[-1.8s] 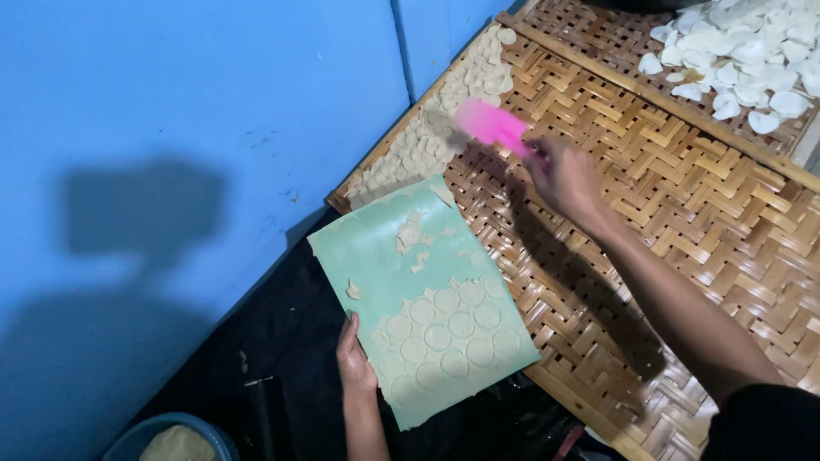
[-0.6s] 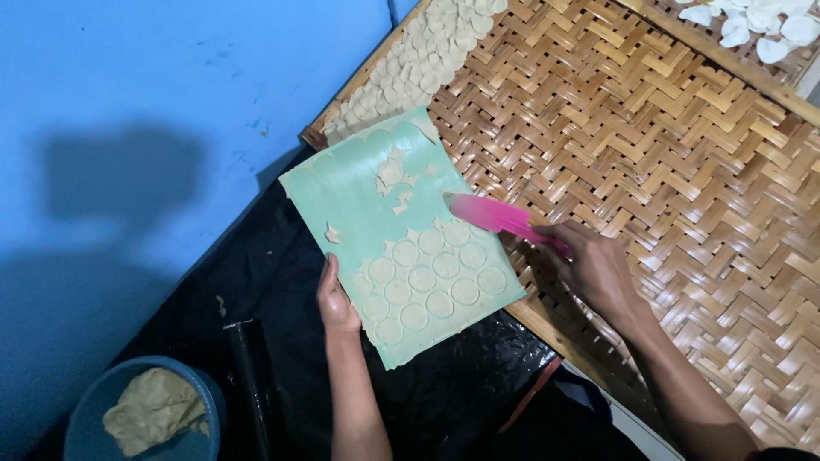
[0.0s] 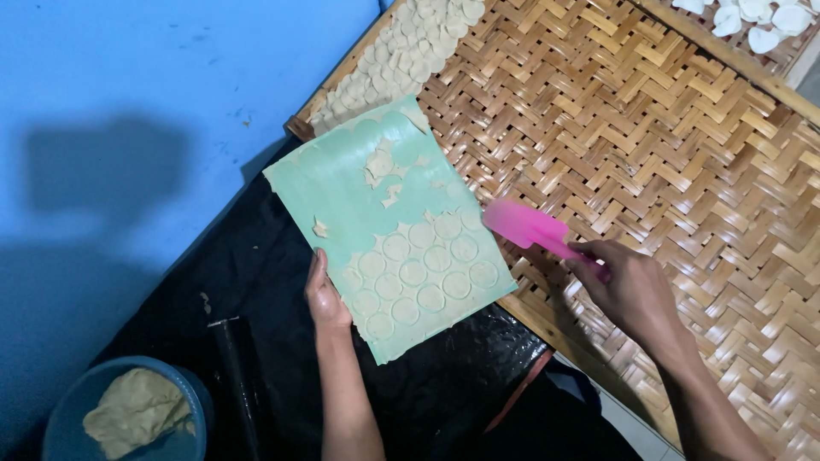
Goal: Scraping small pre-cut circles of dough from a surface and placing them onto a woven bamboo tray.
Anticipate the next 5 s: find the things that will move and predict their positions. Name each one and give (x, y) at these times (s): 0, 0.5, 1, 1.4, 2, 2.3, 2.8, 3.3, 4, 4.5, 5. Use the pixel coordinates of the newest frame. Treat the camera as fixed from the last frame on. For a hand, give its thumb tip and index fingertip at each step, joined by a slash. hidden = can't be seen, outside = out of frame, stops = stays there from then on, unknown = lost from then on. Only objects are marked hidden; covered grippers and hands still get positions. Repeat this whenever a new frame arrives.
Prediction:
pink spatula: (538, 232) (513, 234) (518, 240) (508, 225) (502, 211) (482, 222) (484, 198) (513, 224) (501, 234) (513, 164) outside
small dough circle: (448, 225) (448, 225) (448, 225) (448, 225) (448, 225) (448, 225) (448, 225) (448, 225) (450, 228) (463, 147) outside
right hand: (572, 264)/(574, 247) (550, 264)/(551, 251) (555, 267)/(554, 255) (546, 256)/(547, 241) (542, 245)/(542, 232) (526, 250)/(519, 232) (525, 226)/(519, 210) (551, 251)/(550, 234) (544, 257)/(543, 244) (551, 200)/(545, 191) outside

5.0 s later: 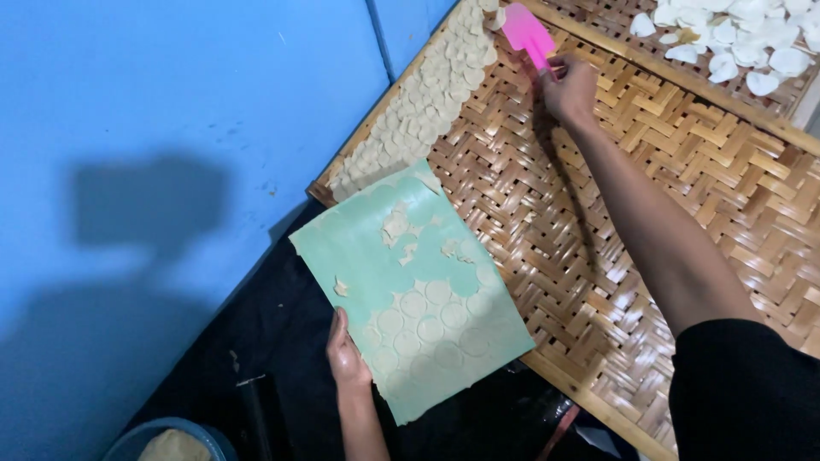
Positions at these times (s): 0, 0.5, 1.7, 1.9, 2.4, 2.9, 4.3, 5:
green plastic sheet: (411, 291) (414, 290) (419, 289) (420, 287) (409, 282) (403, 273) stops
pink spatula: (533, 41) (522, 25) (522, 27) (520, 21) (491, 60) (486, 274) (481, 279) (477, 281)
small dough circle: (438, 292) (438, 292) (438, 292) (438, 292) (438, 292) (438, 292) (430, 279) (430, 276)
right hand: (543, 72)/(551, 64) (531, 45)/(540, 41) (528, 55)/(533, 43) (550, 47)/(542, 43) (526, 103)/(519, 78) (527, 303)/(517, 283) (518, 300)/(509, 281) (522, 307)/(513, 291)

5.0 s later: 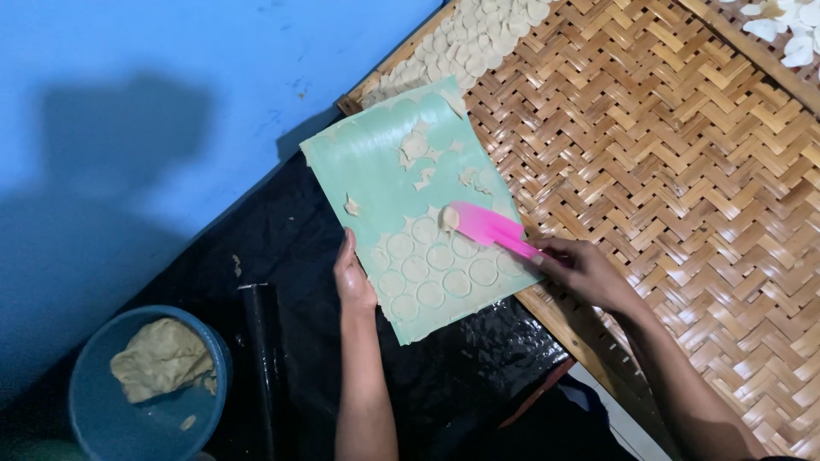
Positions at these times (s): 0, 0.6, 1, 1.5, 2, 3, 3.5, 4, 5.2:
pink spatula: (497, 232) (547, 136) outside outside outside (493, 232) (490, 237) (485, 217) (507, 221)
small dough circle: (450, 219) (508, 105) outside outside hidden hidden hidden hidden hidden
right hand: (540, 263)/(531, 247) (574, 184)/(575, 171) (617, 17)/(626, 9) outside outside (535, 261)/(524, 242) (540, 271)/(527, 253) (535, 251)/(520, 234) (547, 257)/(544, 240)

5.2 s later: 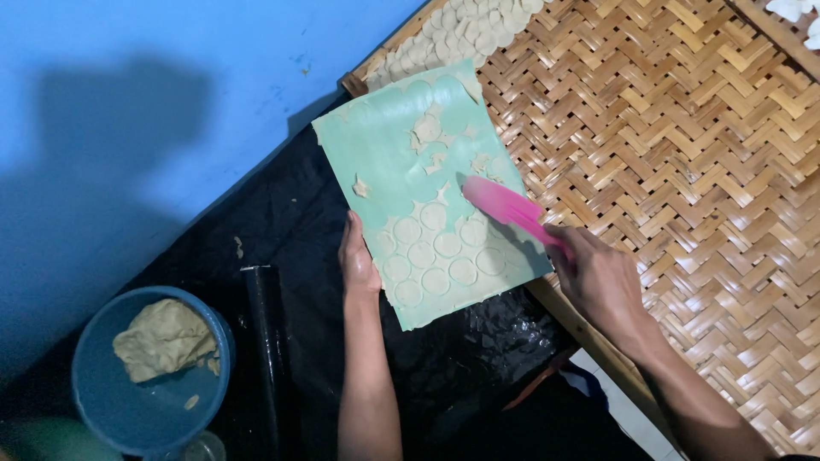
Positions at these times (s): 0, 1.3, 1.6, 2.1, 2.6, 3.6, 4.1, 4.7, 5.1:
green plastic sheet: (432, 195) (431, 196) (432, 195) (432, 196) (433, 198) (435, 206) (436, 211) (426, 188) (424, 186)
pink spatula: (512, 211) (495, 220) (489, 223) (486, 223) (495, 208) outside outside (477, 216) (468, 235)
small dough circle: (433, 216) (433, 216) (437, 216) (435, 212) (446, 188) outside outside hidden hidden
right hand: (553, 248)/(550, 231) (538, 249)/(531, 234) (532, 249)/(525, 234) (531, 258)/(524, 245) (535, 250)/(525, 235) outside (640, 8)/outside (529, 242)/(518, 224) (519, 267)/(509, 245)

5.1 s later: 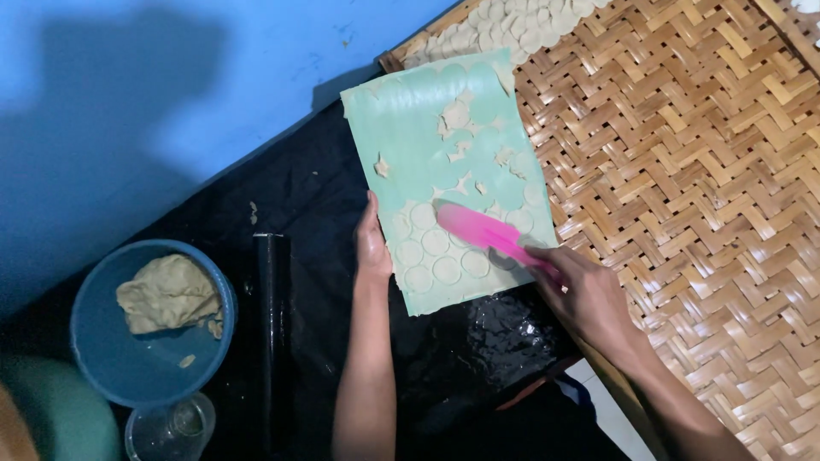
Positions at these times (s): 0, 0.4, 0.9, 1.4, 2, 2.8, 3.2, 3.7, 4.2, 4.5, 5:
green plastic sheet: (452, 181) (453, 180) (454, 180) (455, 182) (457, 186) (458, 191) (464, 199) (473, 211) (476, 216) stops
pink spatula: (491, 236) (494, 220) (497, 220) (487, 225) (482, 222) (478, 196) (481, 189) (472, 209) (493, 187) (641, 62) outside
small dough circle: (424, 216) (424, 216) (424, 216) (424, 216) (432, 207) (427, 174) (440, 164) (423, 192) (450, 160) (619, 12) outside
left hand: (370, 192)/(399, 180) (371, 193)/(396, 180) (372, 193)/(396, 181) (374, 193)/(399, 180) (376, 194)/(399, 181) (377, 196)/(404, 185) (391, 202)/(404, 185) (405, 206)/(412, 186) (416, 211)/(414, 192) stops
right hand: (538, 275)/(531, 252) (536, 263)/(531, 242) (543, 259)/(538, 242) (531, 252)/(526, 239) (531, 260)/(523, 246) (510, 236)/(509, 226) (516, 230)/(513, 221) (507, 249)/(505, 239) (523, 236)/(520, 222) (645, 119)/(656, 109) (680, 35)/(690, 31)

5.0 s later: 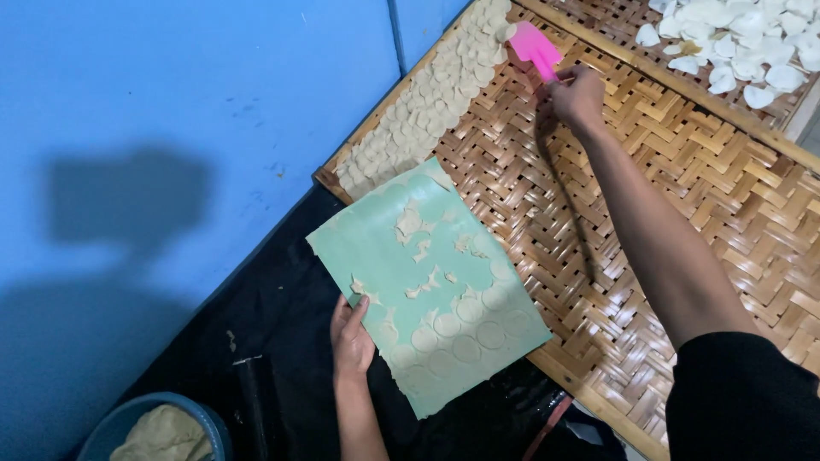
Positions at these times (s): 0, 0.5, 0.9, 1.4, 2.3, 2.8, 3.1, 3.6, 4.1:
green plastic sheet: (428, 287) (428, 288) (430, 285) (430, 285) (428, 285) (429, 285) (428, 272) (391, 248) (408, 236)
pink spatula: (538, 53) (545, 47) (551, 52) (546, 56) (533, 48) (474, 176) (511, 232) (509, 280) (442, 318)
left hand: (366, 299)/(364, 275) (343, 293)/(359, 273) (344, 291)/(359, 274) (345, 292)/(360, 275) (344, 292)/(361, 274) (342, 295)/(359, 276) (344, 293)/(355, 280) (330, 302)/(328, 276) (401, 316)/(389, 300)
right hand: (550, 85)/(557, 80) (578, 75)/(572, 85) (571, 83)/(568, 73) (563, 84)/(562, 75) (554, 83)/(567, 55) (505, 213)/(504, 195) (526, 279)/(536, 268) (488, 321)/(498, 333) (447, 344)/(450, 340)

